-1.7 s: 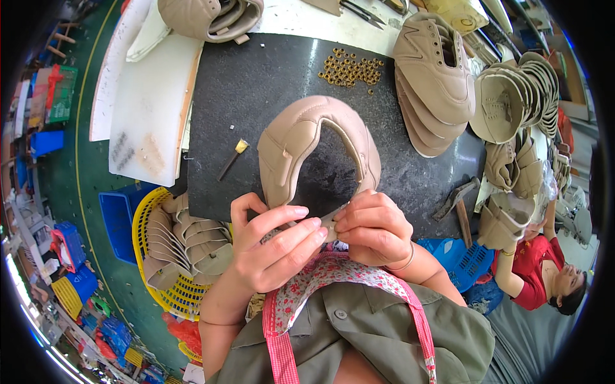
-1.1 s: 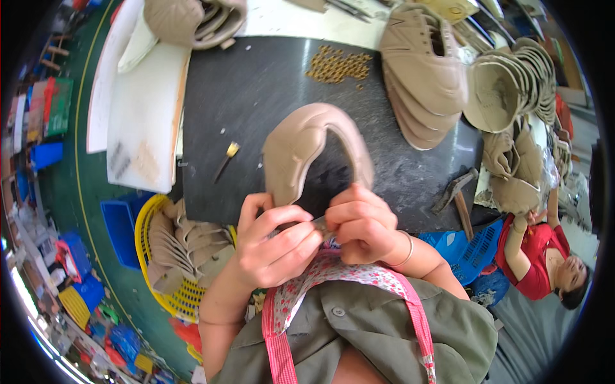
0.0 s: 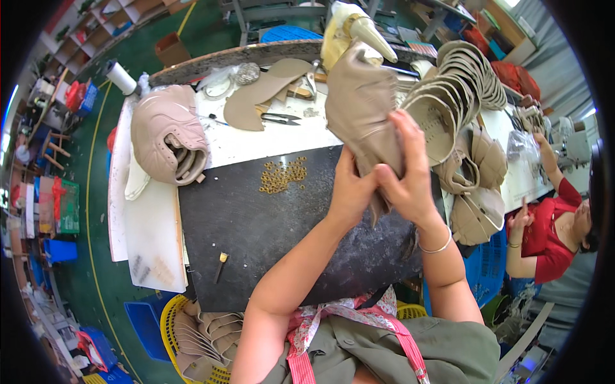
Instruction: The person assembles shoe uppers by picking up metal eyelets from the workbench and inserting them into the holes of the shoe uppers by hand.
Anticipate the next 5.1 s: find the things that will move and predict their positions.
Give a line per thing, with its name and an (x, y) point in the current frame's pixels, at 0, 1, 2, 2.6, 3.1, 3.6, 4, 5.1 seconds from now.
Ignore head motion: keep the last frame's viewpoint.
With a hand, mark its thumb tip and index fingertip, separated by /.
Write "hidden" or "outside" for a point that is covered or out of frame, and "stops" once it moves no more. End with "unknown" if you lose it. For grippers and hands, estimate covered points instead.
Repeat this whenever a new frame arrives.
stack of beige shoe uppers: (367, 115) (279, 109) stops
stack of beige shoe uppers: (169, 134) (173, 140) (190, 199) stops
beige shoe upper: hidden hidden (235, 246) (248, 246) (251, 242) (251, 240) (252, 239) (264, 243)
left hand: (377, 155)/(367, 136) (154, 145)/(146, 148) (235, 262)/(225, 249) (267, 273)/(263, 266) (265, 265)/(258, 253) (269, 262)/(262, 250) (268, 269)/(259, 257) (272, 269)/(261, 256)
right hand: (371, 162)/(390, 115) (182, 110)/(208, 106) (312, 193)/(315, 190) (282, 261)/(282, 248) (309, 190)/(311, 186) (297, 257)/(299, 250) (297, 262)/(296, 259) (464, 238)/(478, 238)

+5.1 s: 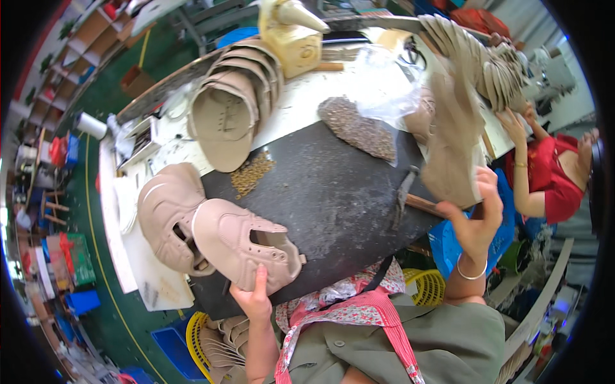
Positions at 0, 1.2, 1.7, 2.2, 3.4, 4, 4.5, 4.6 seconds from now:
left hand: (260, 269)/(247, 259) (263, 274)/(251, 260) (269, 273)/(261, 265) (275, 274)/(269, 268) (267, 270)/(257, 259) stops
right hand: (445, 191)/(460, 187) (280, 190)/(284, 178) (283, 244)/(277, 243) (279, 261)/(284, 250) (274, 237)/(268, 235) (256, 216)/(259, 207) (266, 232)/(261, 229) (264, 249)/(259, 247)

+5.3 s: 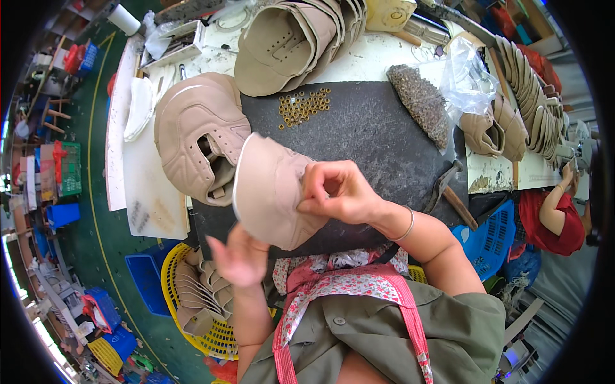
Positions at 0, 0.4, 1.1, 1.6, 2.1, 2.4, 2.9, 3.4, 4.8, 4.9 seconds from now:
beige shoe upper: (279, 192) (273, 215) (267, 212) (292, 211) (296, 196) (284, 191) (300, 187) (280, 207) hidden hidden
pile of brass eyelets: (304, 107) (304, 107) (320, 122) (332, 133) stops
left hand: (230, 239)/(261, 205) (253, 245)/(254, 211) (263, 248)/(255, 215) (289, 228)/(281, 206) (318, 222)/(315, 208) (307, 207)/(301, 195) (313, 205)/(310, 204) (287, 222)/(284, 206) unknown
right hand: (305, 213)/(313, 208) (311, 114)/(318, 88) (315, 142)/(306, 128) (331, 183)/(328, 175) (332, 203)/(331, 198) (320, 185)/(326, 178) (358, 130)/(360, 124) (342, 145)/(344, 142) (324, 156)/(328, 151) (330, 150)/(330, 148)

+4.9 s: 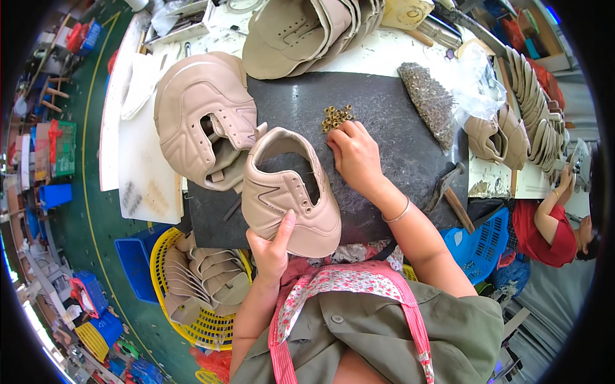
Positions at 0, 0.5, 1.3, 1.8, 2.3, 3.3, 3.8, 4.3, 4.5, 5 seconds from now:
beige shoe upper: hidden (290, 196) (291, 195) (292, 196) (293, 195) (294, 195) (294, 193) (291, 135) (285, 129) (275, 37)
beige shoe upper: hidden hidden hidden hidden hidden hidden hidden (197, 129) (197, 129) (210, 133)
right hand: (335, 140)/(336, 138) (310, 203)/(319, 196) (328, 186)/(324, 179) (319, 186)/(328, 176) (350, 154)/(353, 153) (317, 190)/(315, 186) (314, 184)/(333, 180) (326, 161)/(334, 113) (323, 95)/(326, 74) (318, 22)/(332, 13)

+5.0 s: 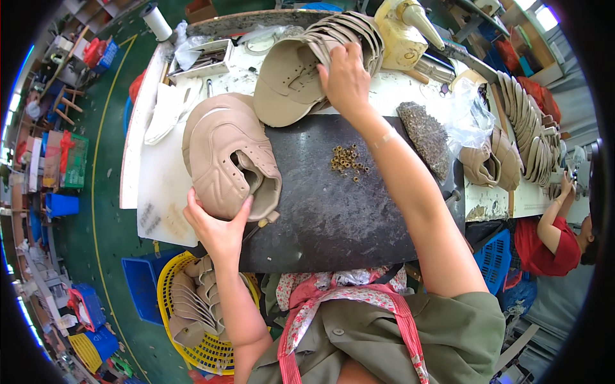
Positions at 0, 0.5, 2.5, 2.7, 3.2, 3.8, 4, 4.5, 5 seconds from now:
beige shoe upper: (234, 165) (270, 185) (290, 202) (293, 200) (293, 201) (297, 202) (295, 202) (301, 202) (294, 201)
left hand: (245, 200)/(198, 188) (289, 219)/(273, 196) (307, 237)/(297, 219) (311, 236)/(303, 224) (309, 237)/(302, 223) (315, 240)/(306, 227) (314, 239)/(306, 228) (314, 237)/(310, 231) (310, 236)/(304, 226)
right hand: (330, 68)/(342, 60) (363, 173)/(371, 170) (342, 217)/(341, 212) (332, 226)/(333, 221) (359, 179)/(365, 173) (324, 226)/(333, 216) (328, 229)/(331, 220) (327, 217)/(334, 210) (338, 195)/(338, 192)

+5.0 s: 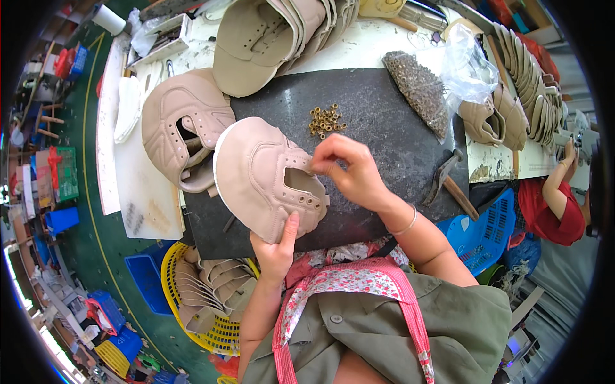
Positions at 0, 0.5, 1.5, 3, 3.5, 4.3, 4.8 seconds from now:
beige shoe upper: (269, 179) (278, 180) (276, 178) (288, 185) (283, 187) (286, 186) (288, 185)
left hand: (294, 214)/(286, 203) (303, 218)/(297, 209) (301, 215)/(294, 206) (301, 217)/(298, 197) (292, 214)/(292, 201) unknown
right hand: (321, 164)/(320, 161) (303, 201)/(315, 190) (328, 174)/(326, 169) (350, 123)/(350, 121) (310, 195)/(306, 188) (335, 161)/(334, 158) (306, 191)/(316, 179)

